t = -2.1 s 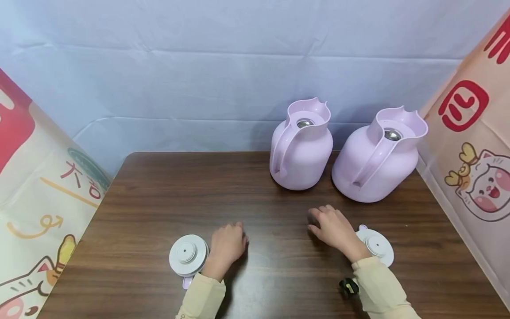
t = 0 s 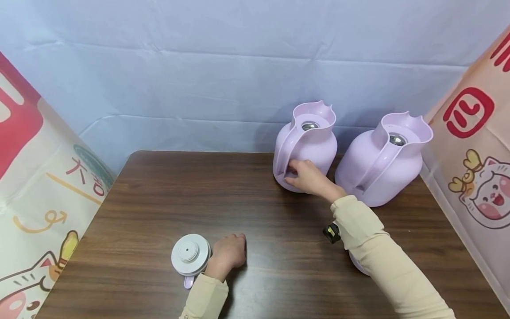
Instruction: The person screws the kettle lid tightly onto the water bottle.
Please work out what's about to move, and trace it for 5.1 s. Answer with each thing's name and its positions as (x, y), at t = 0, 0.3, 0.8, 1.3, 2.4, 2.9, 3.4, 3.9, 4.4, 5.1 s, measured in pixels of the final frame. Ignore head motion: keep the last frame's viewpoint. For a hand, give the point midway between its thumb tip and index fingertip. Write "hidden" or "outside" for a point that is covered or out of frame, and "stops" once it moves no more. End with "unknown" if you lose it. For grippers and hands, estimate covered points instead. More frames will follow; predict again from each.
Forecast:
lavender thermos kettle: (305, 151) (305, 151) (302, 151) (298, 153) (295, 166) (293, 172) stops
left hand: (248, 248) (247, 247) (247, 247) (247, 248) (246, 249) (246, 249) (245, 248) (241, 242) (219, 239) (206, 249)
right hand: (292, 175) (292, 176) (294, 178) (299, 184) (297, 201) (297, 210) (296, 216) stops

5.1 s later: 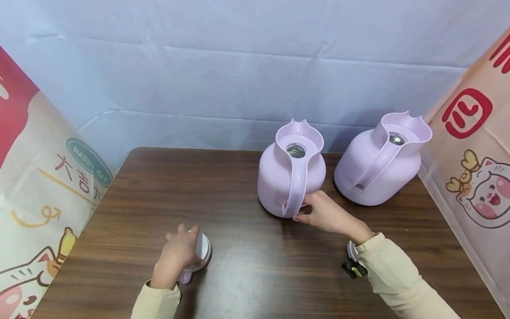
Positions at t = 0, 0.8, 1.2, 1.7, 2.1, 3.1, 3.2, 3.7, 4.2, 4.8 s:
white and lavender kettle lid: (194, 252) (194, 243) (196, 224) (201, 207) (213, 179) (262, 125) (272, 120) (303, 109) (325, 105) (325, 108)
left hand: (206, 246) (204, 238) (201, 223) (206, 204) (221, 177) (266, 126) (274, 122) (303, 110) (325, 105) (327, 106)

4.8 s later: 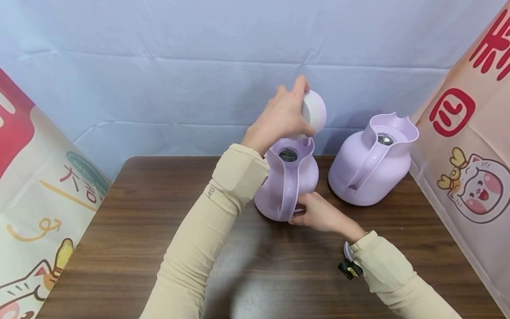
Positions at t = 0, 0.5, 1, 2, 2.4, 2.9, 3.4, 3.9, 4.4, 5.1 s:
white and lavender kettle lid: (312, 112) (311, 110) (304, 117) (296, 133) (295, 139) stops
left hand: (314, 110) (316, 110) (307, 113) (299, 130) (295, 141) (294, 142) (294, 137) stops

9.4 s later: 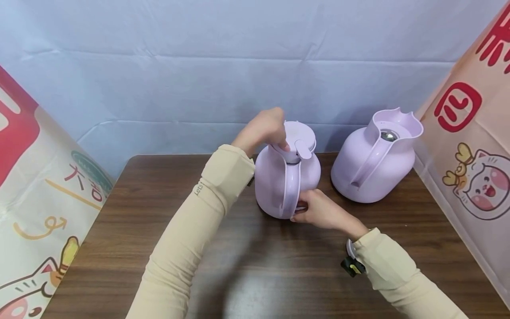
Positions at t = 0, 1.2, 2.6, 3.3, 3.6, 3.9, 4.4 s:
left hand: (290, 140) (284, 143) (279, 141) (275, 137) (275, 130) (273, 122) (289, 115)

